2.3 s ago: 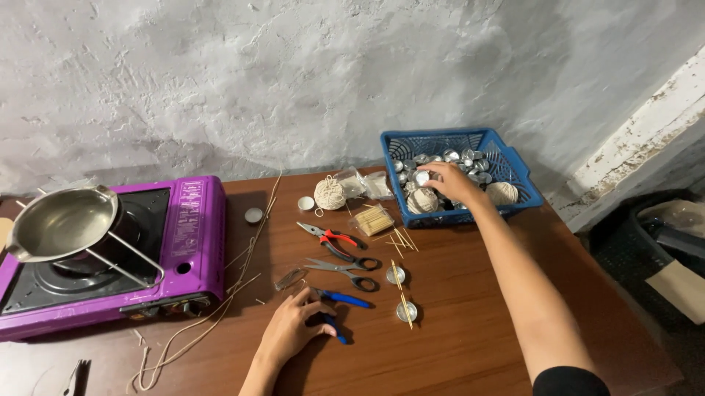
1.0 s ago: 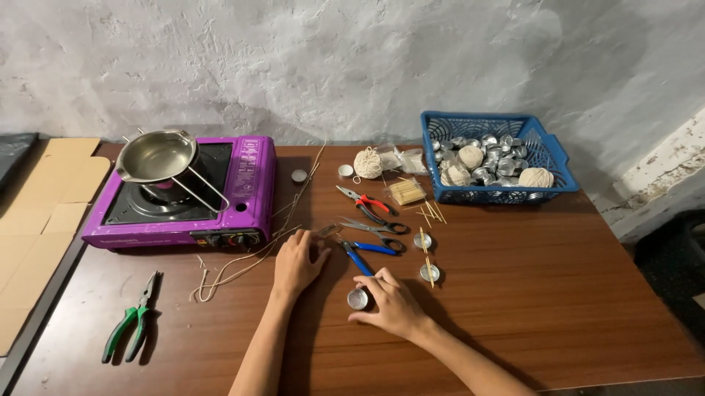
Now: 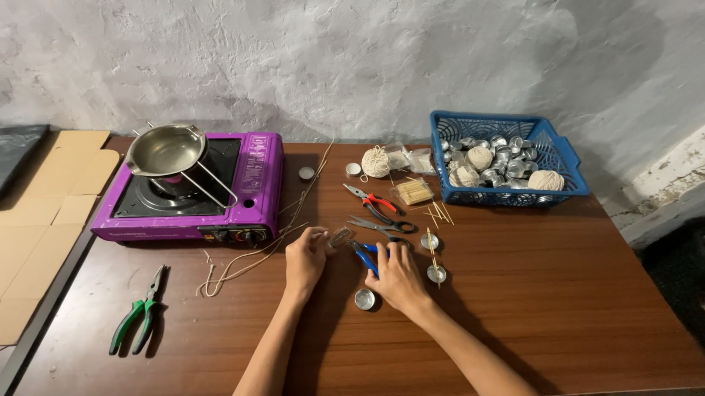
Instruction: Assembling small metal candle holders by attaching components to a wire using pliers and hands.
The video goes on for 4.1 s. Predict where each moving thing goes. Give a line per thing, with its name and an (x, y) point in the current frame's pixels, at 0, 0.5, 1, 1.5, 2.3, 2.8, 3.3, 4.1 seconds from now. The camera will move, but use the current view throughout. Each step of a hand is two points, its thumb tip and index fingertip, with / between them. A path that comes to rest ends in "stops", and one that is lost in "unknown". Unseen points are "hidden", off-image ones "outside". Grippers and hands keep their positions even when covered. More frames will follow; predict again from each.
blue-handled wire cutters: (367, 254) (388, 249) (372, 263) (375, 276) stops
left hand: (329, 236)/(329, 232) (337, 236)/(337, 232) (335, 235)/(335, 233) (355, 250)/(356, 247) (347, 240)/(350, 241) (362, 250)/(361, 245) (359, 244)/(353, 244) (361, 247)/(353, 239)
right hand: (372, 273)/(381, 247) (374, 263)/(387, 246) (372, 278)/(382, 251) (366, 257)/(362, 246) (369, 258)/(368, 247) (370, 255)/(369, 248) (361, 259)/(365, 247) (369, 254)/(365, 246)

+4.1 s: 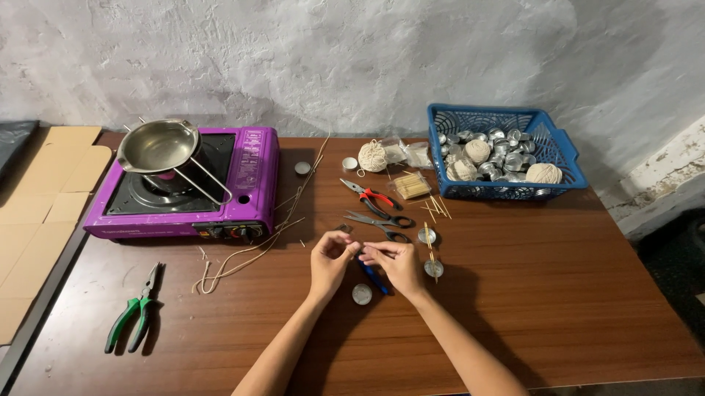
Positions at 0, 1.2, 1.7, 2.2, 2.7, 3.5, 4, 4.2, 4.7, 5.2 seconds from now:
blue-handled wire cutters: (372, 272) (369, 261) (374, 253) (374, 255) (373, 257) (371, 258) (370, 256) (372, 251) (372, 253) (372, 256)
left hand: (358, 242)/(350, 234) (348, 237)/(347, 231) (348, 241)/(339, 231) (349, 241)/(331, 235) (349, 240)/(330, 234) (352, 243)/(332, 235) (352, 241)/(334, 232) (350, 242)/(335, 227) (326, 228)/(334, 231) (341, 242)/(341, 243)
right hand: (366, 249)/(362, 241) (371, 278)/(377, 257) (375, 267)/(372, 243) (372, 265)/(369, 247) (367, 263)/(369, 253) (368, 264)/(370, 257) (368, 263)/(370, 257) (371, 258)/(374, 249) (373, 264)/(378, 245) (372, 268)/(376, 250)

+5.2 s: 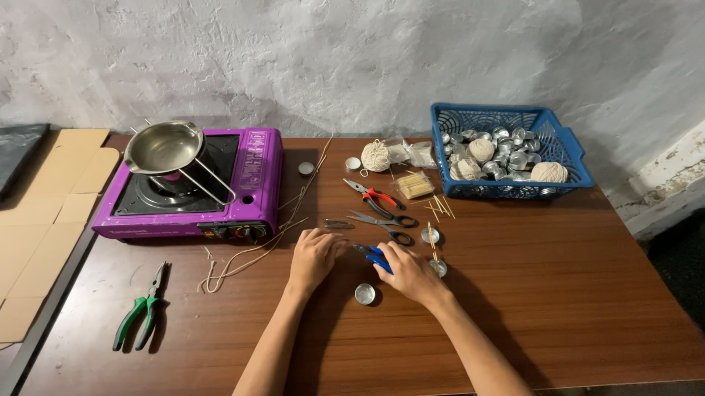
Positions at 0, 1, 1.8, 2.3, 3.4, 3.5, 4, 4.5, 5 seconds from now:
left hand: (343, 242)/(343, 243) (357, 243)/(355, 244) (358, 251)/(360, 251) (351, 242)/(349, 242) (350, 238)/(348, 240) (351, 238)/(348, 239) (346, 234)/(344, 234) (363, 237)/(363, 237) (366, 241)/(365, 238)
right hand: (375, 268)/(379, 250) (370, 252)/(373, 230) (371, 248)/(378, 248) (399, 188)/(400, 190) (402, 184)/(404, 190) (401, 185)/(404, 190) (399, 182)/(400, 184) (378, 223)/(379, 223) (366, 235)/(363, 232)

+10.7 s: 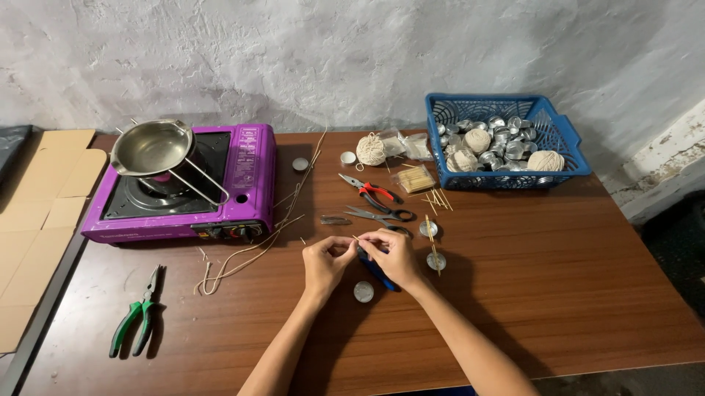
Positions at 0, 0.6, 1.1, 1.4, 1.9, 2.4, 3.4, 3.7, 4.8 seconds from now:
pair of wooden toothpicks: (356, 238) (358, 240) (357, 241) (358, 241) (356, 241) (357, 241) (357, 247) (356, 253) (360, 240)
right hand: (361, 242)/(359, 238) (363, 239)/(360, 237) (362, 241)/(359, 239) (361, 242)/(358, 239) (360, 240)/(357, 240) (362, 239)/(362, 241) (365, 250)/(361, 248) (358, 255)/(355, 255) (362, 237)/(363, 238)

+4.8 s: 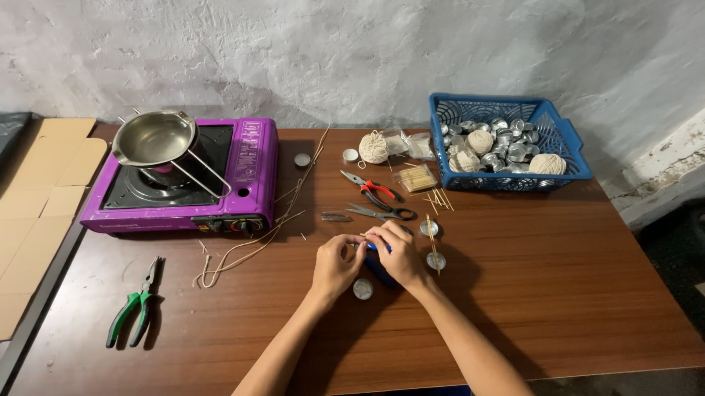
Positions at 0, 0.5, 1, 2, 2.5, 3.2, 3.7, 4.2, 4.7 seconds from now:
left hand: (364, 245)/(362, 243) (361, 244)/(359, 242) (361, 243)/(358, 241) (357, 246)/(361, 242) (357, 244)/(355, 243) (359, 239)/(346, 247) (359, 242)/(353, 243) stops

